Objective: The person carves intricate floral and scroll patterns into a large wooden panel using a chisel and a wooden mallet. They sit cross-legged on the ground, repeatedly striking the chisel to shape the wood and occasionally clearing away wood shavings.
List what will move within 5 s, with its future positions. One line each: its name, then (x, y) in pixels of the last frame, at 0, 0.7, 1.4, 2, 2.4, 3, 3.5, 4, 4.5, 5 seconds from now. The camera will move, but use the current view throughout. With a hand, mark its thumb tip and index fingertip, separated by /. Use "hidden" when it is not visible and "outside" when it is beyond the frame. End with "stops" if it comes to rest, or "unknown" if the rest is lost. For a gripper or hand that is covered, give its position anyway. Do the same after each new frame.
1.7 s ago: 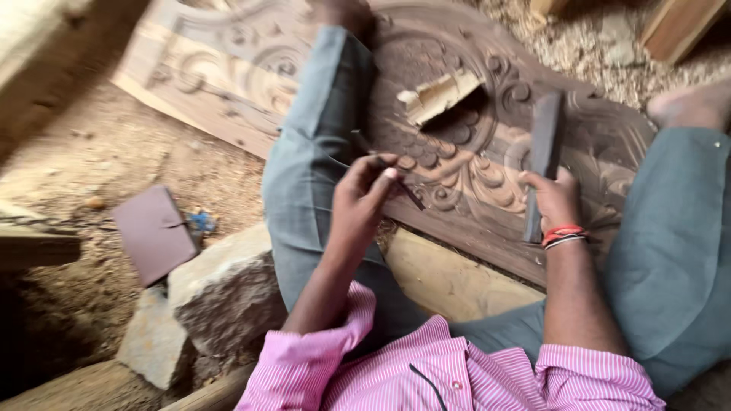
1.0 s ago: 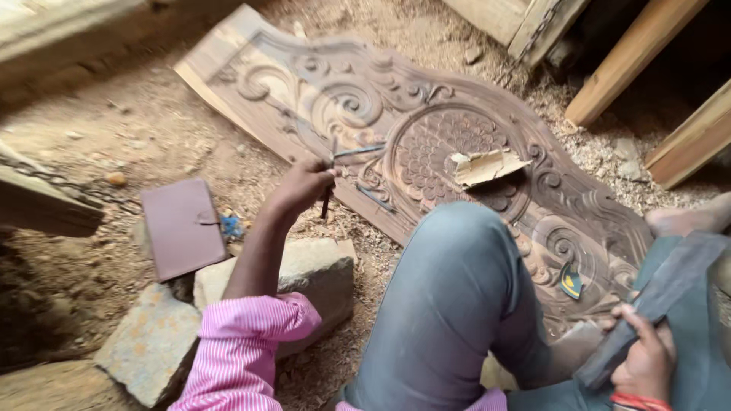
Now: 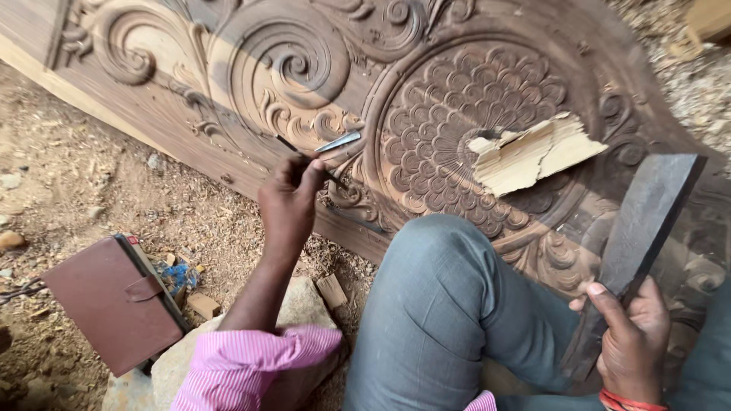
dark flat wooden mallet: (632, 263) (346, 139) hidden hidden (446, 178) (463, 187) (445, 185) (462, 188) (452, 192) (502, 222)
thin dark carving chisel: (312, 162) (325, 168) (335, 166) (351, 180) (359, 186) (347, 187) (353, 185) (354, 193) (359, 193) (365, 187)
left hand: (319, 165)/(320, 163) (336, 169)/(325, 165) (345, 172)/(336, 170) (353, 178)/(345, 172) (362, 178)/(354, 169) (342, 175)/(340, 165) (346, 172)/(345, 166) (358, 169)/(357, 164) (365, 170)/(360, 166) unknown
right hand: (595, 287)/(603, 276) (417, 189)/(423, 135) unknown

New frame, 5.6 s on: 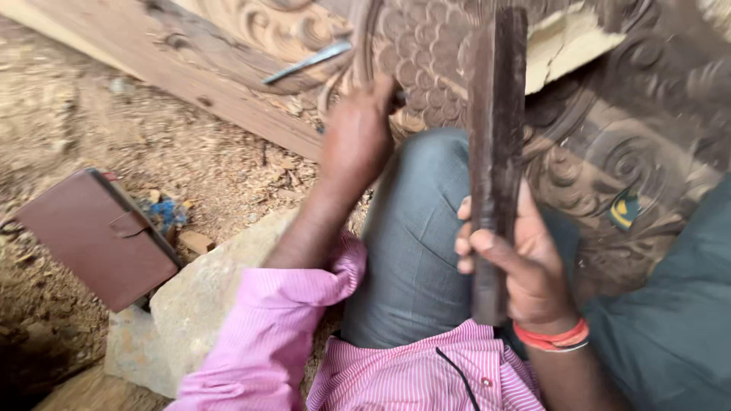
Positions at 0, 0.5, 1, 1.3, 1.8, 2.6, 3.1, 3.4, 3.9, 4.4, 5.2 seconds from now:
dark flat wooden mallet: (497, 163) (496, 180) (454, 170) (436, 172) (443, 160) (435, 150) (436, 159) (454, 144) (455, 134) (444, 127) (436, 127)
thin dark carving chisel: (396, 100) (375, 105) (370, 111) (369, 115) (394, 127) (390, 121) (382, 119) (386, 114) (386, 116) (389, 112) (386, 101)
left hand: (381, 107)/(394, 96) (408, 141)/(413, 128) (409, 135)/(408, 131) (412, 142)/(407, 136) (410, 140)/(416, 120) (399, 132)/(415, 88) (401, 122)/(410, 79) (400, 123)/(403, 75) (403, 119)/(404, 77) (402, 119)/(407, 77) (393, 101)/(396, 54)
right hand: (484, 235)/(490, 171) (457, 232)/(468, 194) (416, 212)/(438, 174) (406, 191)/(436, 163) (418, 186)/(435, 163) (414, 179)/(426, 157) (430, 176)/(441, 149) (439, 172)/(451, 140) (440, 166)/(448, 136) (436, 161)/(444, 126) (430, 156)/(456, 113)

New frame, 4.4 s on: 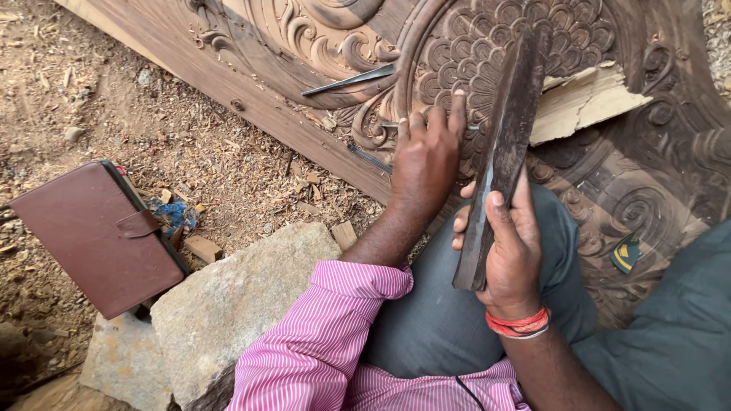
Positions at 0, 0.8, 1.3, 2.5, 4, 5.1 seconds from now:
dark flat wooden mallet: (504, 158) (489, 153) (495, 142) (499, 119) (515, 108) (489, 70)
thin dark carving chisel: (429, 126) (426, 113) (457, 89) (449, 73) (420, 57) (402, 52)
left hand: (442, 134)/(453, 92) (432, 113)/(444, 66) (446, 95)/(454, 92) (445, 79)/(444, 82) (429, 56)/(427, 52) (404, 54)/(399, 52)
right hand: (496, 195)/(499, 155) (484, 185)/(508, 139) (480, 178)/(509, 128) (492, 160)/(518, 112) (504, 133)/(526, 71) (495, 102)/(489, 81)

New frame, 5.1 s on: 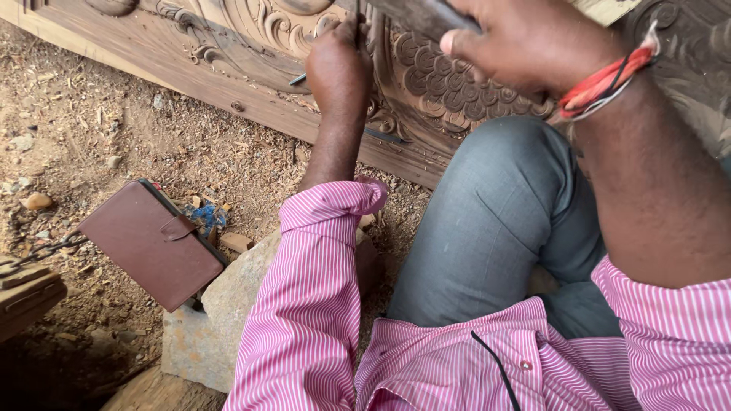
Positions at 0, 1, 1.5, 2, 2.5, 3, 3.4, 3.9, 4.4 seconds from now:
dark flat wooden mallet: (428, 14) (372, 7) (590, 103) (694, 182) (692, 175) outside outside outside outside
thin dark carving chisel: (359, 25) (339, 80) (304, 82) (295, 82) (387, 101) (396, 95) (397, 80) (415, 66) (456, 43)
left hand: (360, 26)/(357, 26) (331, 62)/(330, 59) (308, 75)/(312, 69) (313, 82)/(310, 71) (402, 113)/(398, 102) (407, 114)/(399, 101) (412, 97)/(400, 75) (419, 81)/(412, 55) (427, 92)/(415, 88)
right hand: (441, 44)/(436, 25) (401, 41)/outside (578, 198)/(582, 165) (676, 205)/(667, 197) (692, 212)/(699, 203) outside outside outside outside

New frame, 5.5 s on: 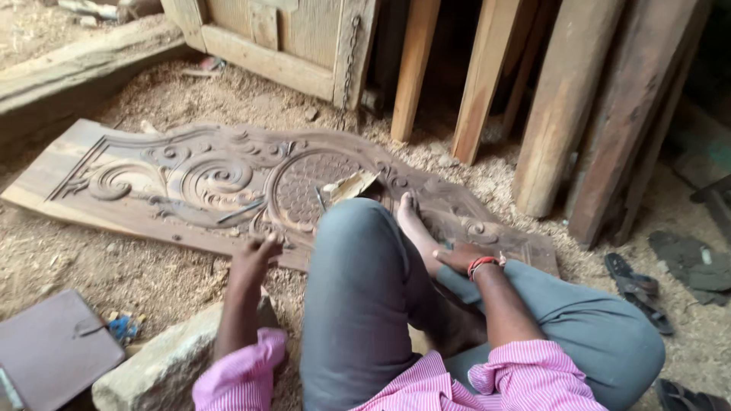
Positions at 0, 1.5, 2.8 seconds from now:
dark flat wooden mallet: hidden (568, 329) (570, 396)
thin dark carving chisel: (321, 200) (312, 196) (415, 205)
small teal and yellow sandpaper piece: hidden (428, 263) (347, 236)
left hand: (273, 240)/(276, 244) (314, 207)/(295, 212) (418, 214)/(414, 209)
right hand: (434, 256)/(452, 256) (430, 255)/(438, 249) (567, 377)/(566, 386)

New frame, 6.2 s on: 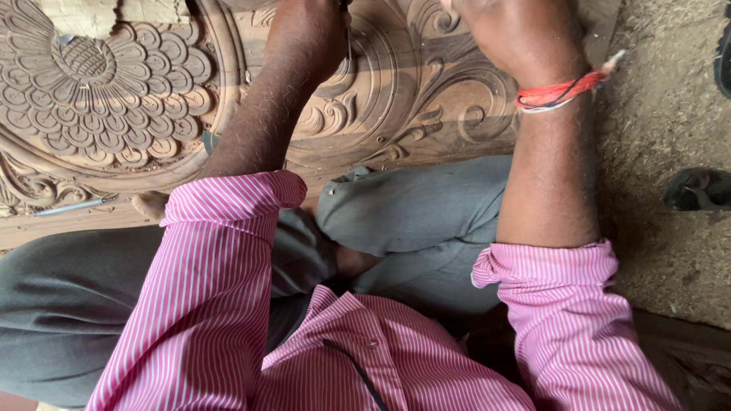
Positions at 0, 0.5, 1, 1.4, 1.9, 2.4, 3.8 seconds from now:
dark flat wooden mallet: hidden hidden (446, 13) (458, 20) (434, 50) (424, 65) (408, 75)
thin dark carving chisel: (347, 29) (348, 33) (350, 31) (354, 38) (358, 46) (367, 42) (309, 5)
left hand: (340, 18)/(336, 14) (341, 12)/(341, 7) (354, 23)/(351, 12) (358, 28)/(356, 17) (360, 37)/(360, 21) (364, 42)/(361, 38) (289, 26)/(305, 7)

